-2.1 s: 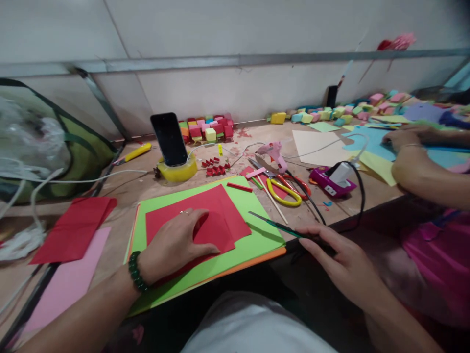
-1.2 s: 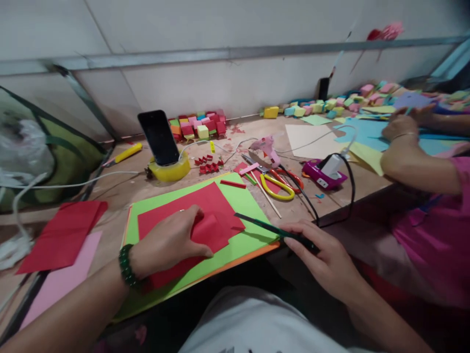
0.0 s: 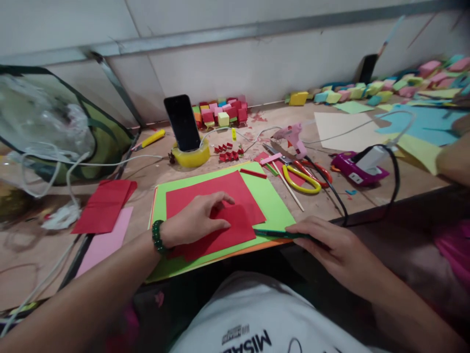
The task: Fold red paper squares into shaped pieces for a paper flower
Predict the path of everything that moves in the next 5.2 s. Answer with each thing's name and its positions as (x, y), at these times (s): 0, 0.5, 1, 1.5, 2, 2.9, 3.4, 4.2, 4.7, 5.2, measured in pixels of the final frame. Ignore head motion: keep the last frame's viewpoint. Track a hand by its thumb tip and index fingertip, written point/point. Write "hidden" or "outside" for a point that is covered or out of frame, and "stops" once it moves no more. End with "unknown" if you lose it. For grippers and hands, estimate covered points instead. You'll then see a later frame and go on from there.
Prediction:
green craft knife: (286, 234) (282, 240) (280, 242) (276, 246) (268, 247) (261, 250) (252, 254) (235, 264) (220, 270) (204, 289)
left hand: (234, 223)/(233, 203) (237, 237)/(252, 218) stops
right hand: (300, 241)/(286, 233) (301, 248)/(285, 239) (301, 246)/(286, 240) (296, 248)/(281, 242) (290, 249)/(275, 244) (291, 251)/(276, 244) (283, 252)/(268, 248) (274, 258)/(259, 252) (262, 261)/(248, 256) (252, 273)/(236, 270)

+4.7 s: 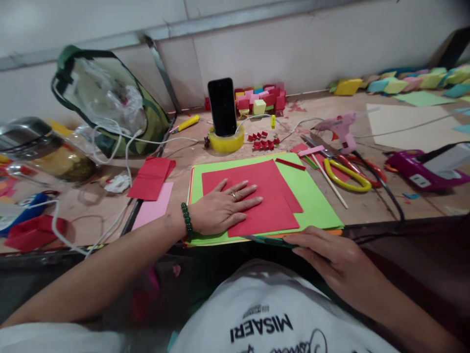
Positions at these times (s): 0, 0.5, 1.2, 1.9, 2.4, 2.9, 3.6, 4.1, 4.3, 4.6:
green craft knife: (276, 242) (265, 254) (327, 177) (350, 182) stops
large red paper sheet: (248, 186) (248, 186) (248, 186) (248, 186) (248, 186) (248, 186) (248, 186) (248, 202) (260, 199) (252, 205)
folded red paper triangle: (267, 209) (269, 209) (247, 180) (235, 176) (247, 170) (294, 193) (251, 228) (183, 182) (181, 176) (181, 176)
red paper strip: hidden hidden hidden hidden (210, 161) (217, 172) (158, 169) stops
left hand: (247, 215)/(263, 200) (247, 216)/(263, 200) (236, 199)/(229, 170) (225, 184)/(232, 177) (219, 163)/(220, 158) (214, 159)/(218, 171) (245, 207)/(243, 198) (194, 172)/(189, 155) (281, 250)/(279, 227) (258, 217)/(258, 225)
right hand: (299, 249)/(284, 243) (290, 258)/(272, 253) (330, 189)/(321, 178) (291, 227)/(287, 208) (287, 207)/(285, 181) (306, 177)/(318, 145) (279, 209)/(286, 159) (295, 222)/(279, 218) (301, 237)/(282, 235) (295, 240)/(293, 198)

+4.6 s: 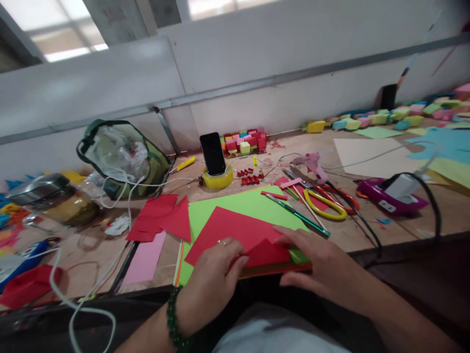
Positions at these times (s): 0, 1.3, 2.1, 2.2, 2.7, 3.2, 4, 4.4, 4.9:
large red paper sheet: (239, 240) (235, 235) (234, 234) (229, 238) (229, 264) (226, 251) (238, 251) (234, 258) (239, 261)
left hand: (243, 253)/(245, 261) (230, 229)/(224, 232) (227, 221)/(221, 218) (220, 212)/(211, 193) (237, 232)/(233, 232) (227, 220)/(224, 228) (227, 228)/(221, 233) (231, 233)/(226, 236) (229, 240)/(225, 245)
right hand: (280, 275)/(273, 231) (238, 225)/(247, 215) (237, 221)/(252, 223) (237, 224)/(255, 226) (240, 245)/(259, 248) (255, 225)/(255, 209) (267, 208)/(273, 185) (262, 211)/(271, 183) (273, 207)/(280, 180)

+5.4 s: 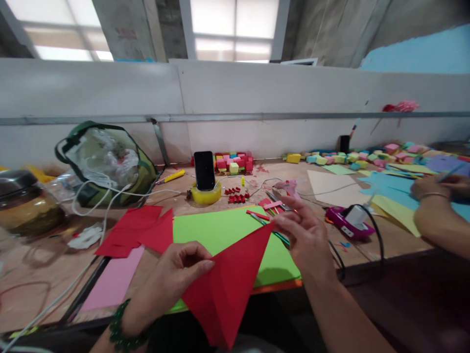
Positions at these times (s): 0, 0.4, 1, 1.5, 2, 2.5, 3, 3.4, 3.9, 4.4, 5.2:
large red paper sheet: (229, 279) (228, 280) (229, 276) (224, 274) (220, 272) (220, 274) (220, 277) (216, 281) (212, 254) (221, 264) (205, 259)
left hand: (217, 260)/(210, 268) (220, 259)/(213, 264) (219, 257)/(213, 251) (214, 254)/(204, 236) (211, 250)/(203, 235) (211, 249)/(202, 238) (210, 253)/(199, 242) (209, 251)/(202, 238) (207, 229)/(206, 216) (215, 236)/(210, 223) (209, 234)/(211, 226)
right hand: (280, 212)/(288, 197) (265, 225)/(265, 207) (268, 225)/(275, 206) (269, 225)/(276, 205) (268, 228)/(275, 207) (269, 228)/(275, 208) (270, 232)/(279, 210) (266, 231)/(273, 211) (260, 222)/(266, 207) (278, 229)/(284, 208) (251, 234)/(253, 218)

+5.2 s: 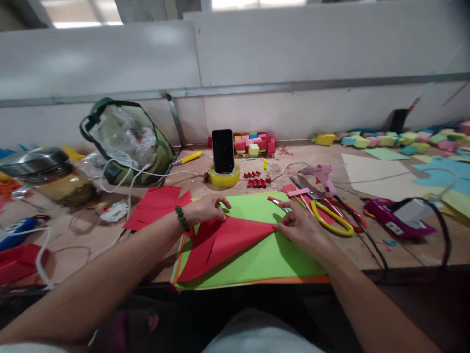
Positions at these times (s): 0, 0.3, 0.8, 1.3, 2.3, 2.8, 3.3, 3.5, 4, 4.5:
large red paper sheet: (225, 243) (223, 245) (220, 249) (218, 224) (226, 242) (229, 237) (237, 231) stops
left hand: (229, 220)/(230, 211) (225, 222)/(234, 212) (247, 228)/(260, 232) (264, 245)/(267, 239) (213, 296)/(229, 269) (226, 292)/(229, 264) (238, 290)/(229, 260) (227, 294)/(218, 265) (228, 288)/(220, 264) (220, 287)/(218, 266)
right hand: (274, 222)/(277, 206) (276, 223)/(280, 206) (276, 225)/(278, 202) (275, 225)/(278, 203) (275, 223)/(280, 204) (280, 222)/(288, 205) (262, 250)/(252, 253) (286, 236)/(276, 237) (286, 231)/(284, 233) (278, 227)/(288, 236)

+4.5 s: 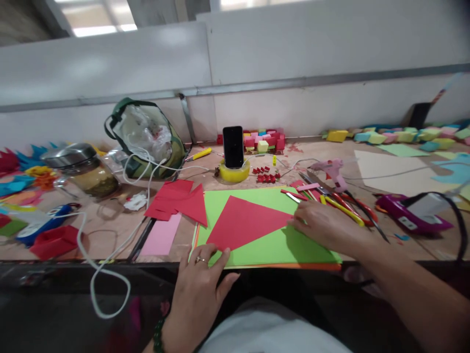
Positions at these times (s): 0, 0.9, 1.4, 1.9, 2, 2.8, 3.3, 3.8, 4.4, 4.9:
large red paper sheet: (245, 222) (246, 207) (267, 234) (270, 237) (268, 238) (266, 235) (268, 231) (261, 219) (255, 211) (258, 218)
left hand: (233, 268)/(231, 251) (208, 221)/(213, 209) (232, 248)/(244, 230) (261, 279)/(254, 234) (265, 270)/(255, 235) (250, 280)/(250, 235) (244, 275)/(251, 237) (234, 234)/(240, 236) (228, 214)/(223, 222) (235, 225)/(232, 216)
right hand: (287, 218)/(297, 227) (261, 197)/(263, 202) (298, 260)/(278, 242) (303, 250)/(272, 240) (287, 234)/(266, 229) (280, 250)/(267, 211) (287, 255)/(274, 239) (281, 252)/(274, 234) (275, 215)/(280, 214) (276, 220)/(280, 216)

